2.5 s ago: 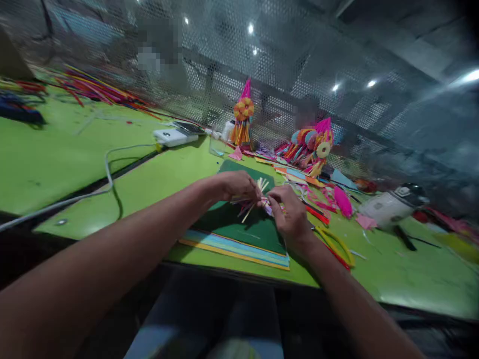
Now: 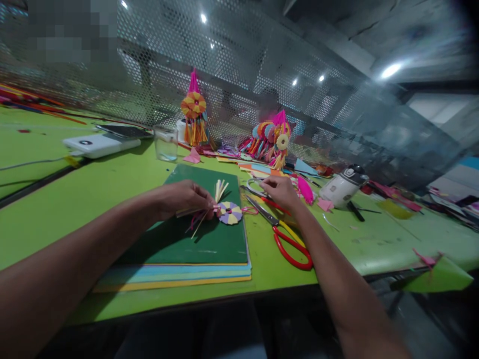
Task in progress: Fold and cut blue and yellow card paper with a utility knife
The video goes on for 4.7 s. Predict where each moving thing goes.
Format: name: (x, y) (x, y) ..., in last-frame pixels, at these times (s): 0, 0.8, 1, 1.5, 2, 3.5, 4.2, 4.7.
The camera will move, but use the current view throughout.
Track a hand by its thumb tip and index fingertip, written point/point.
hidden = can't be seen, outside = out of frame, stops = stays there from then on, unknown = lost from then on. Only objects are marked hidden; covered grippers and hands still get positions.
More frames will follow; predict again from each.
white tape roll: (257, 187) (258, 187) (259, 187) (259, 187) (259, 187) (241, 181) (226, 190) (224, 189)
right hand: (261, 185)/(261, 191) (270, 183)/(269, 189) (268, 184)/(267, 190) (270, 181)/(268, 187) (269, 190)/(272, 197) (247, 181)/(249, 182) (227, 203)/(224, 200) (220, 205)/(220, 201)

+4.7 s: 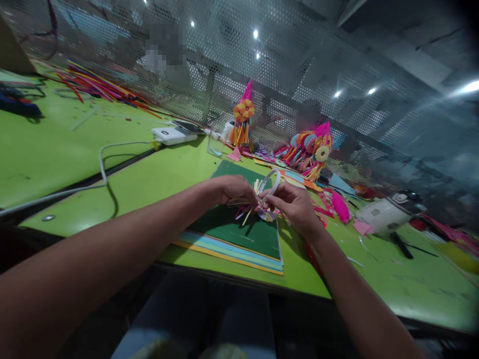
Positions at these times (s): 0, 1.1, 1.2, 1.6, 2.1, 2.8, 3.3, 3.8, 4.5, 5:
white tape roll: (269, 184) (270, 181) (269, 181) (269, 181) (269, 181) (266, 189) (263, 188) (261, 189) (256, 189) (256, 188)
right hand: (266, 197)/(264, 195) (266, 202)/(265, 201) (265, 201)/(264, 201) (266, 201)/(263, 200) (267, 201)/(263, 200) (260, 203)/(264, 186) (260, 206)/(261, 180) (261, 206)/(262, 177) (264, 203)/(259, 188) (262, 206)/(260, 210)

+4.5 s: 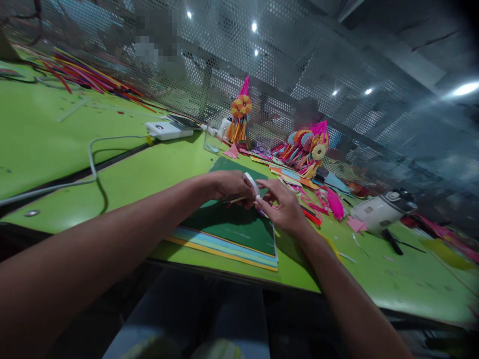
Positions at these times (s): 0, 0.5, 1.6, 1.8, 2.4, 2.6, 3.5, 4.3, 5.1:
large scissors with red and yellow handles: (329, 245) (329, 245) (329, 245) (329, 245) (329, 245) (329, 245) (329, 245) (307, 233) (314, 221)
right hand: (260, 200)/(255, 185) (258, 203)/(256, 208) (255, 200)/(262, 203) (253, 202)/(261, 204) (254, 204)/(260, 203) (254, 201)/(258, 204) (284, 182)/(283, 190) (329, 260)/(309, 230) (309, 240)/(309, 232)

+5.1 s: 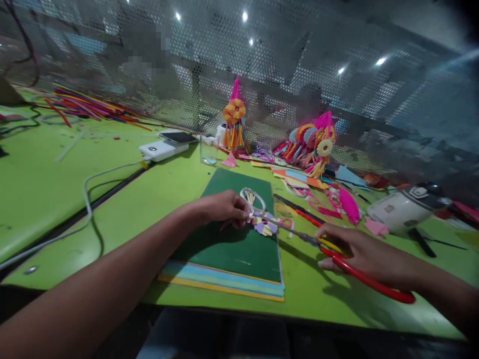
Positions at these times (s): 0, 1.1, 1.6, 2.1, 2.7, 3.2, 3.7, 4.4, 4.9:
white tape roll: (253, 200) (254, 203) (254, 205) (255, 206) (255, 207) (255, 207) (256, 207) (256, 207) (256, 190)
large scissors with red and yellow handles: (322, 245) (312, 244) (309, 244) (310, 246) (309, 247) (307, 247) (303, 247) (302, 248) (302, 228)
right hand: (319, 263)/(318, 250) (313, 265)/(311, 252) (311, 264)/(310, 255) (313, 265)/(310, 256) (310, 264)/(306, 253) (309, 266)/(305, 254) (306, 264)/(300, 250) (305, 266)/(302, 255) (303, 240)/(304, 231)

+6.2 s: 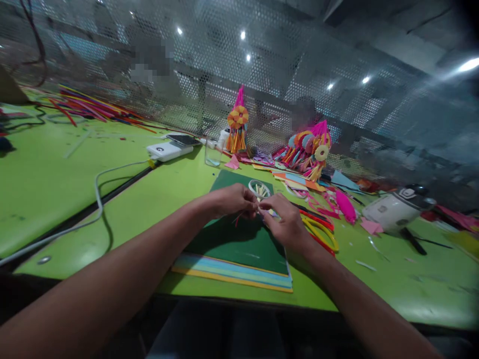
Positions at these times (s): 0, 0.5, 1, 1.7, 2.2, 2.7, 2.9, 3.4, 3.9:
purple and yellow paper rosette with tassel: (257, 207) (260, 213) (267, 215) (262, 216) (262, 218) stops
left hand: (260, 211)/(256, 215) (262, 212)/(260, 209) (264, 208)/(269, 206) (261, 214)/(261, 215) (260, 218)/(262, 218) (258, 219)/(262, 219) (260, 221)/(263, 221) (258, 220)/(260, 220) (256, 221)/(259, 222)
right hand: (262, 211)/(258, 210) (261, 211)/(261, 214) (268, 214)/(267, 210) (267, 211)/(264, 214) (264, 215)/(265, 219) (262, 219)/(264, 220) (261, 217)/(265, 221) (261, 219)/(263, 224) (262, 223)/(263, 225)

